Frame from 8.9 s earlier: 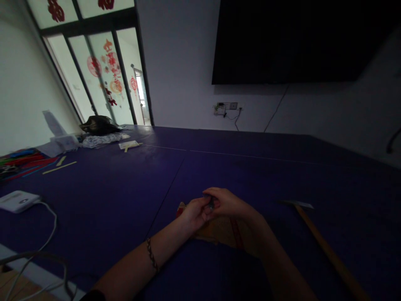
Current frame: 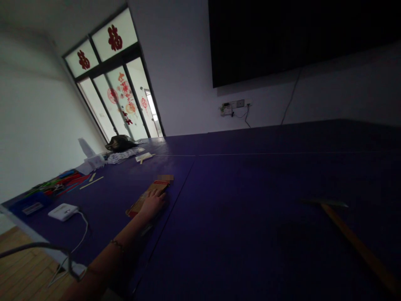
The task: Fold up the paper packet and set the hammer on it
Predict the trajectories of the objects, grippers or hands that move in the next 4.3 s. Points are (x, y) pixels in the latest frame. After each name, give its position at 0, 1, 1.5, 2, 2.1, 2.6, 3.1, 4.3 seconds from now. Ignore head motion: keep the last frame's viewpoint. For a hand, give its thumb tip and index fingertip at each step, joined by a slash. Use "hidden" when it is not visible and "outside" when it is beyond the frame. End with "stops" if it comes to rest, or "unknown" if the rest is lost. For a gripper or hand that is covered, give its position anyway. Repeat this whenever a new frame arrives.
wooden-handled hammer: (354, 240) hidden hidden (310, 194) (294, 185) (240, 194) (202, 179) (171, 193)
left hand: (165, 202)/(168, 196) (223, 262)/(225, 262) (224, 262)/(226, 262) (223, 250)/(229, 251) (221, 237)/(227, 234) (232, 226)/(224, 210) (196, 200)/(193, 201) (171, 202)/(168, 202)

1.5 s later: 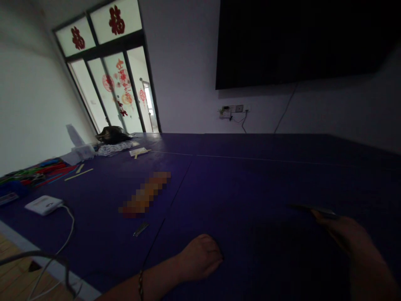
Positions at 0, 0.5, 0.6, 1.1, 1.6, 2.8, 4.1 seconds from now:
wooden-handled hammer: hidden (312, 202) (300, 193) (245, 198) (203, 180) (168, 191) (167, 191)
left hand: (221, 264)/(222, 264) (222, 252)/(226, 253) (221, 239)/(227, 237) (233, 229)/(225, 213) (196, 200)/(191, 201) (167, 200)/(164, 200) (166, 199)/(164, 202)

